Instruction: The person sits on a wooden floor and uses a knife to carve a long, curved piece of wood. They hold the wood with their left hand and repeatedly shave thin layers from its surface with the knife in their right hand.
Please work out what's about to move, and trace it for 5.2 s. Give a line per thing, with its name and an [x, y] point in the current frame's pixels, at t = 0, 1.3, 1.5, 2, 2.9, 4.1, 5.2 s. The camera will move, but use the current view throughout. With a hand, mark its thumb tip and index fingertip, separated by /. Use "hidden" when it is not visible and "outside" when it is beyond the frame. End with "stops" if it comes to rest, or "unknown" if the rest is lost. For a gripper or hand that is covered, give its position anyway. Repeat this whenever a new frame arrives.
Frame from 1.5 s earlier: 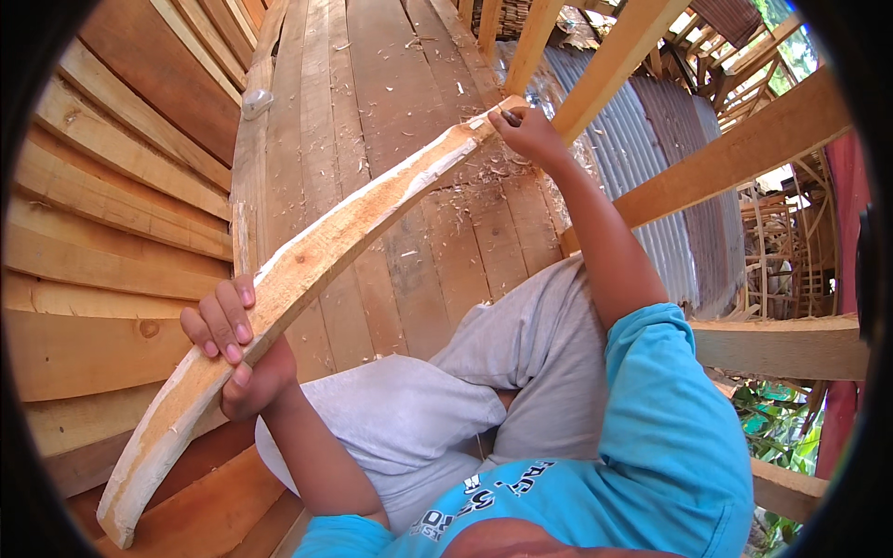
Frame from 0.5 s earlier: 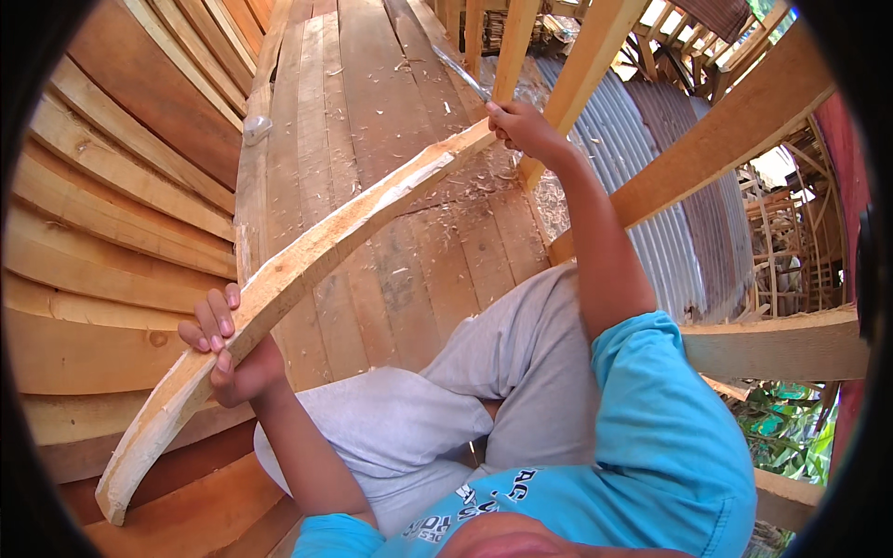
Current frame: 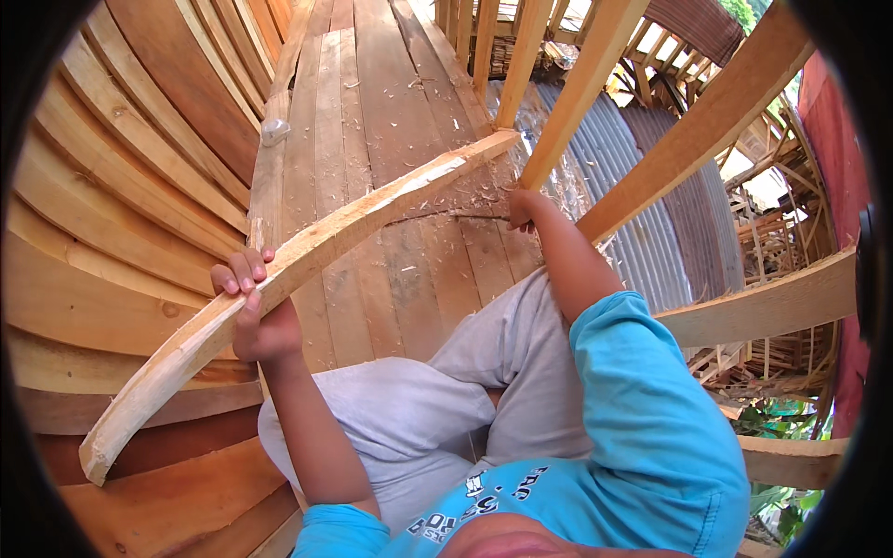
long curved piece of wood: [324, 241] [329, 195] [332, 183] [333, 204] [324, 225] [305, 219] [343, 204]
carving knife: hidden [479, 178] [478, 172] [491, 160] [469, 133] [443, 127] [446, 121]
left hand: [253, 300]/[232, 288] [200, 269]/[182, 265] [205, 243]/[187, 242] [229, 282]/[204, 258] [242, 288]/[210, 293] [275, 253]/[246, 255] [352, 219]/[327, 218]
right hand: [511, 232]/[516, 226] [503, 198]/[499, 199] [500, 192]/[496, 194] [502, 183]/[505, 185] [433, 148]/[445, 166] [416, 150]/[431, 165] [419, 138]/[421, 153]

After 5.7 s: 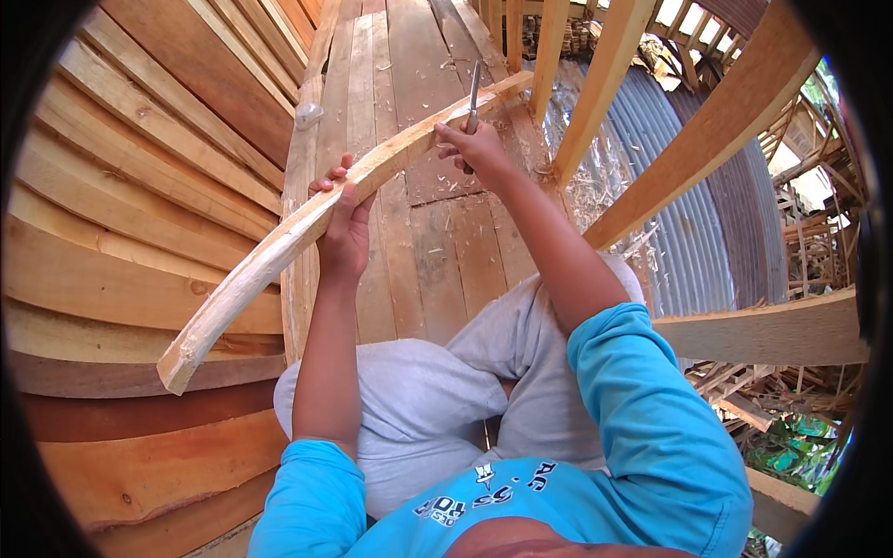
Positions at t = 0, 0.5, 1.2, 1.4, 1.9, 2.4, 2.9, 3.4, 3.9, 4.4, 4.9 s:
long curved piece of wood: [356, 181] [351, 184] [327, 189] [319, 199] [319, 202] [316, 196] [315, 189] [318, 191] [318, 193] [325, 189] [311, 198]
carving knife: [473, 105] [461, 104] [481, 97] [478, 96] [449, 112] [465, 95] [469, 82] [400, 124] [397, 132] [419, 119] [375, 143]
left hand: [354, 189]/[332, 187] [341, 204]/[315, 200] [308, 229]/[284, 174] [253, 259]/[249, 193] [199, 260]/[215, 264] [171, 271]/[194, 293] [220, 266]/[211, 266] [220, 252]/[231, 267] [226, 258]/[228, 270] [232, 259]/[234, 275] [224, 263]/[228, 278]
right hand: [439, 126]/[453, 136] [426, 129]/[448, 138] [447, 107]/[455, 113] [447, 107]/[447, 113] [450, 133]/[453, 140] [431, 122]/[444, 137] [440, 102]/[450, 121] [423, 145]/[433, 156] [442, 132]/[447, 156] [457, 128]/[460, 152] [418, 144]/[427, 170]

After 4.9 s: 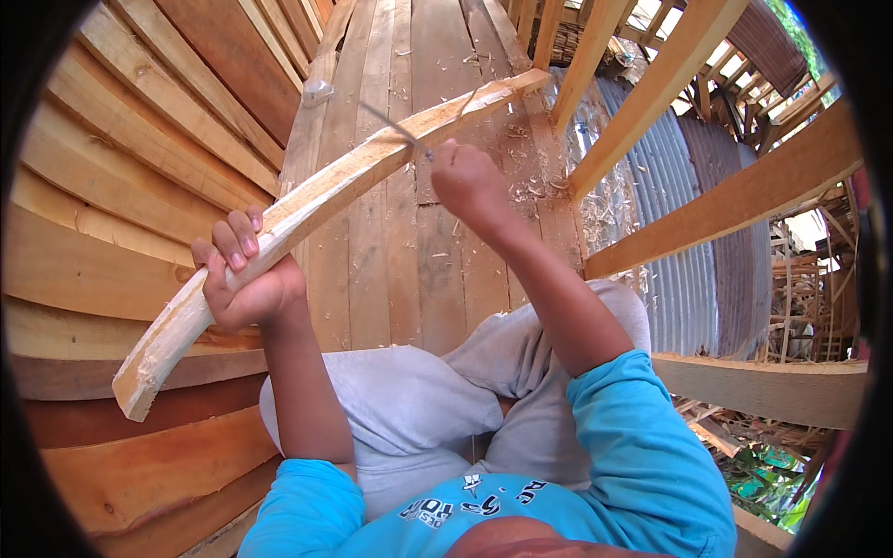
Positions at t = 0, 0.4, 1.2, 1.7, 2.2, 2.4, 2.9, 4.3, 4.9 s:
long curved piece of wood: [331, 188] [331, 184] [336, 181] [326, 185] [327, 183] [306, 194] [316, 192] [315, 192] [330, 183]
carving knife: [402, 131] [402, 124] [403, 129] [391, 134] [501, 106] [442, 115] [397, 155] [394, 120] [552, 69]
right hand: [451, 141]/[453, 169] [463, 132]/[462, 159] [454, 135]/[455, 166] [460, 128]/[462, 157] [514, 127]/[514, 150] [473, 131]/[475, 157] [441, 142]/[452, 169] [408, 144]/[443, 184] [548, 89]/[570, 126]

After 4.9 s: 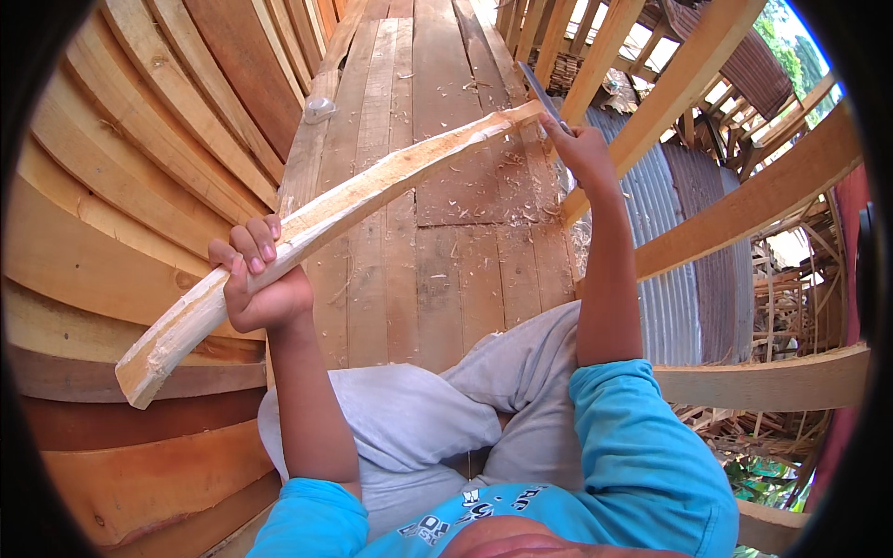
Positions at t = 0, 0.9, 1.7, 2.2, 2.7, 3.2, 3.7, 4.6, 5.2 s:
long curved piece of wood: [346, 202] [339, 206] [347, 206] [378, 216] [358, 197] [343, 188] [372, 197] [364, 208] [357, 214]
carving knife: [547, 102] [413, 164] [387, 181] [467, 142] [393, 203] [451, 142] [457, 140] [383, 183] [355, 202]
left hand: [239, 263]/[237, 271] [245, 264]/[240, 272] [248, 249]/[248, 264] [298, 259]/[290, 272] [220, 250]/[229, 263] [157, 293]/[168, 301] [249, 274]/[244, 282] [251, 273]/[246, 282] [251, 276]/[247, 290]
right hand: [543, 121]/[561, 155] [447, 168]/[447, 209] [442, 171]/[448, 199] [487, 162]/[491, 187] [446, 193]/[449, 225] [468, 149]/[438, 174] [462, 148]/[445, 173] [436, 176]/[436, 209] [420, 186]/[429, 223]

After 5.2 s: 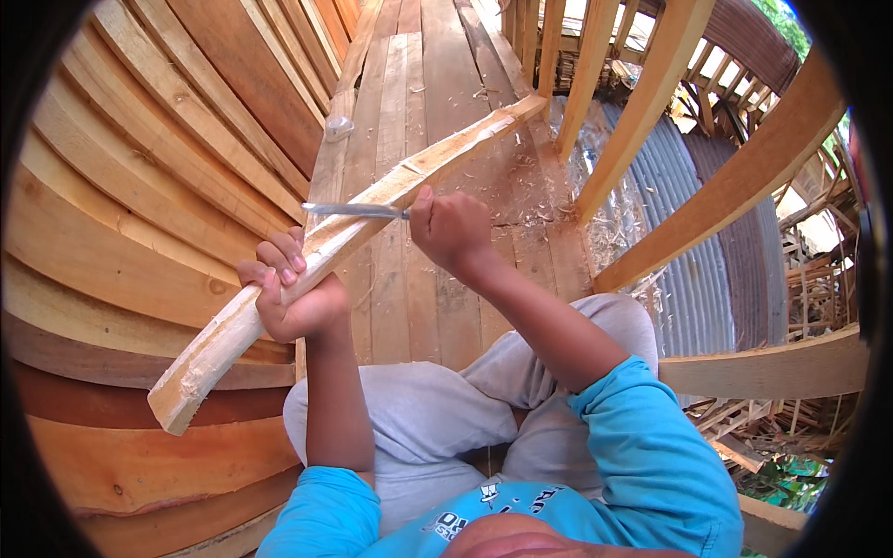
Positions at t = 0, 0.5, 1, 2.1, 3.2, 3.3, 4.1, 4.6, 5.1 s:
carving knife: [366, 211] [381, 203] [427, 148] [402, 177] [469, 147] [442, 161] [427, 168] [454, 150] [459, 144]
right hand: [423, 192]/[436, 226] [428, 186]/[435, 217] [461, 159]/[463, 193] [459, 165]/[464, 197] [492, 155]/[491, 180] [476, 163]/[477, 189] [458, 173]/[460, 202] [473, 161]/[474, 192] [484, 158]/[482, 184]

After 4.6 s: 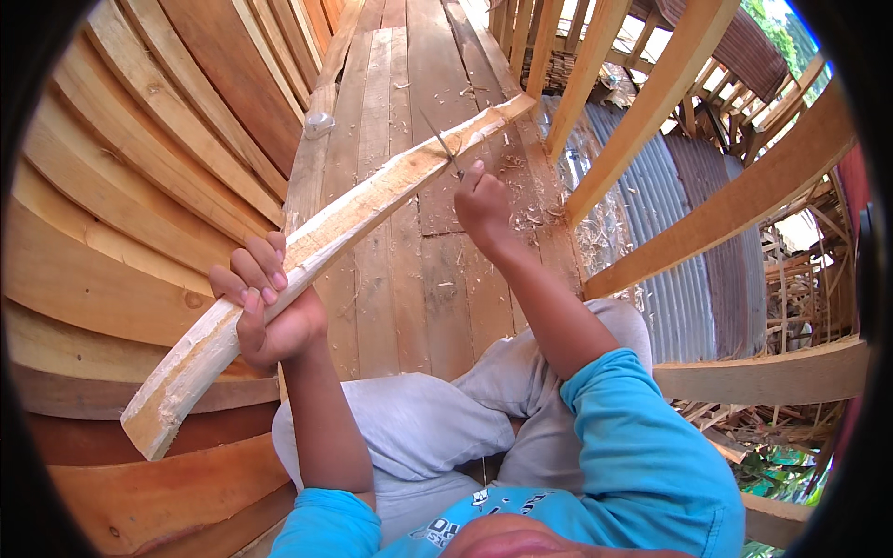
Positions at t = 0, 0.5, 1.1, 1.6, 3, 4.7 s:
long curved piece of wood: [346, 219] [340, 221] [323, 231] [343, 218] [385, 206] [366, 219]
carving knife: [446, 151] [451, 144] [431, 170] [453, 150] [411, 170] [405, 168]
left hand: [256, 296]/[247, 303] [257, 297]/[248, 300] [256, 299]/[248, 302] [254, 289]/[243, 289] outside unknown
right hand: [468, 163]/[467, 195] [478, 160]/[473, 186] [474, 154]/[476, 182] [454, 158]/[424, 199] [393, 199]/[410, 215] [395, 197]/[415, 212]

